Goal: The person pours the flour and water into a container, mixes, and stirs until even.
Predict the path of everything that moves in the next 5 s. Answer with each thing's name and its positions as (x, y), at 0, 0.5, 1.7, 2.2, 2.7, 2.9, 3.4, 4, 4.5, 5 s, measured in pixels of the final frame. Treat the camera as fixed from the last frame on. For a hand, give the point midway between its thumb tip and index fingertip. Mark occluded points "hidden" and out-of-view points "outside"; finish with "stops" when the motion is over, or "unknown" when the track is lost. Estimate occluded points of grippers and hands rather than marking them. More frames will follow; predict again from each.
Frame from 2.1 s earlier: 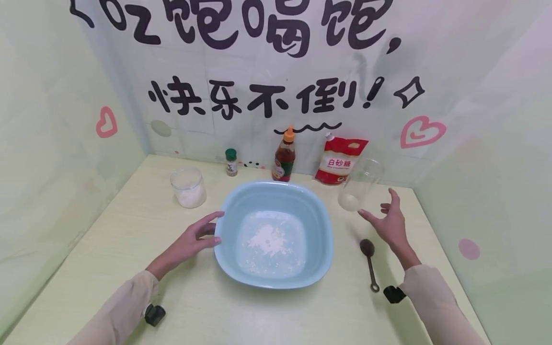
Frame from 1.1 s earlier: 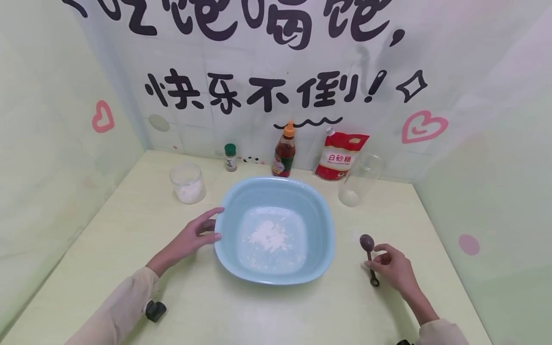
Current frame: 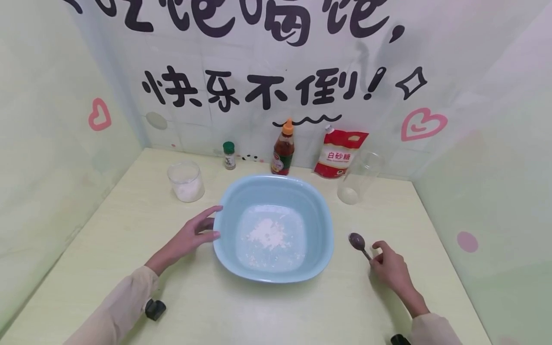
dark brown plastic spoon: (364, 250) (363, 250) (326, 215) (292, 235) (293, 236) (292, 237) (295, 227) (279, 216) (268, 224) (286, 220)
right hand: (376, 257) (372, 257) (334, 224) (299, 229) (303, 229) (304, 228) (307, 218) (285, 205) (279, 219) (297, 217)

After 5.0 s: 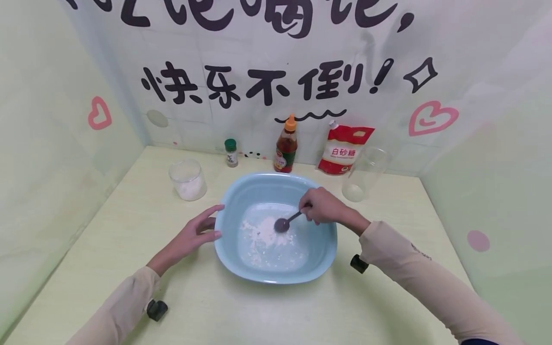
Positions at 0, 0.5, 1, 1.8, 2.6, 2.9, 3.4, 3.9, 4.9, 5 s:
dark brown plastic spoon: (289, 219) (266, 227) (293, 222) (275, 240) (275, 225) (289, 224) (279, 216) (290, 222) (299, 229) (302, 212)
right hand: (300, 217) (282, 222) (304, 215) (286, 225) (289, 219) (300, 216) (294, 214) (303, 216) (309, 220) (310, 209)

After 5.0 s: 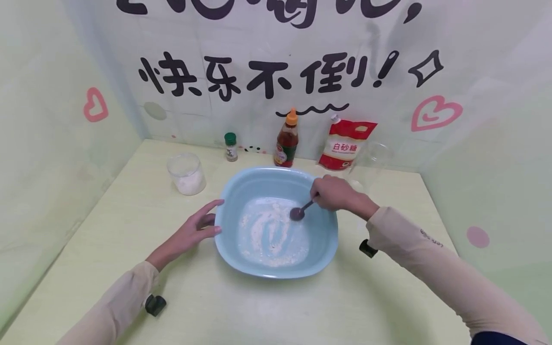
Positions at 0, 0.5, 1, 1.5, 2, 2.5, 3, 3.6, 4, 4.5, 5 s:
dark brown plastic spoon: (304, 208) (269, 213) (285, 236) (284, 206) (268, 214) (287, 227) (281, 194) (269, 245) (304, 213) (274, 218) (297, 227)
right hand: (311, 206) (283, 212) (298, 226) (297, 204) (280, 214) (299, 218) (291, 195) (283, 232) (315, 208) (289, 216) (310, 218)

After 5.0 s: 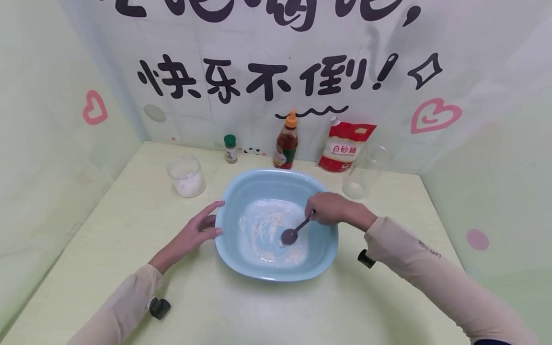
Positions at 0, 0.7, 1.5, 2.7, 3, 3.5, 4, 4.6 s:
dark brown plastic spoon: (297, 229) (283, 224) (279, 219) (281, 236) (282, 211) (268, 223) (288, 212) (276, 239)
right hand: (309, 220) (298, 222) (293, 218) (295, 224) (295, 208) (284, 222) (301, 210) (292, 226)

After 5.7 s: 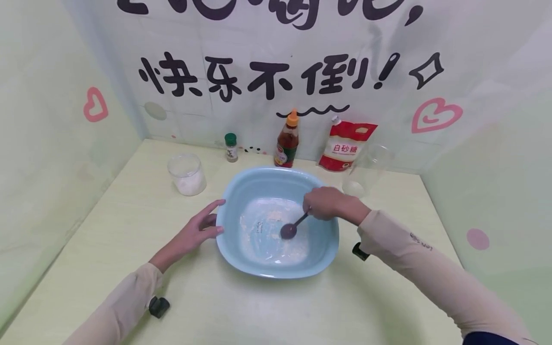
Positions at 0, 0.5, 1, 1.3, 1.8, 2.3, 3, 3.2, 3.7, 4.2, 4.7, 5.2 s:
dark brown plastic spoon: (296, 224) (274, 211) (274, 208) (274, 207) (290, 235) (266, 209) (295, 210) (278, 201) (266, 244) (279, 201) (257, 235) (305, 220)
right hand: (307, 217) (289, 211) unknown

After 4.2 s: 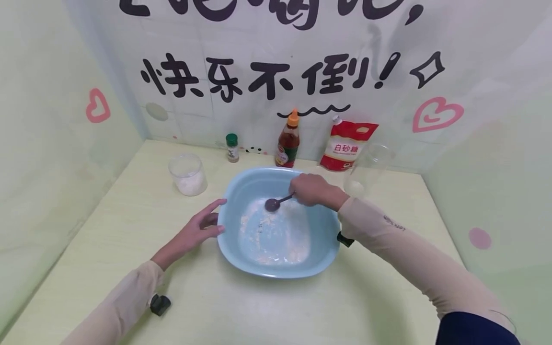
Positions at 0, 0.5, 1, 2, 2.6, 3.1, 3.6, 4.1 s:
dark brown plastic spoon: (280, 201) (258, 235) (306, 220) hidden (285, 222) (269, 237) (271, 239) (273, 241)
right hand: (293, 200) (274, 227) (319, 212) unknown

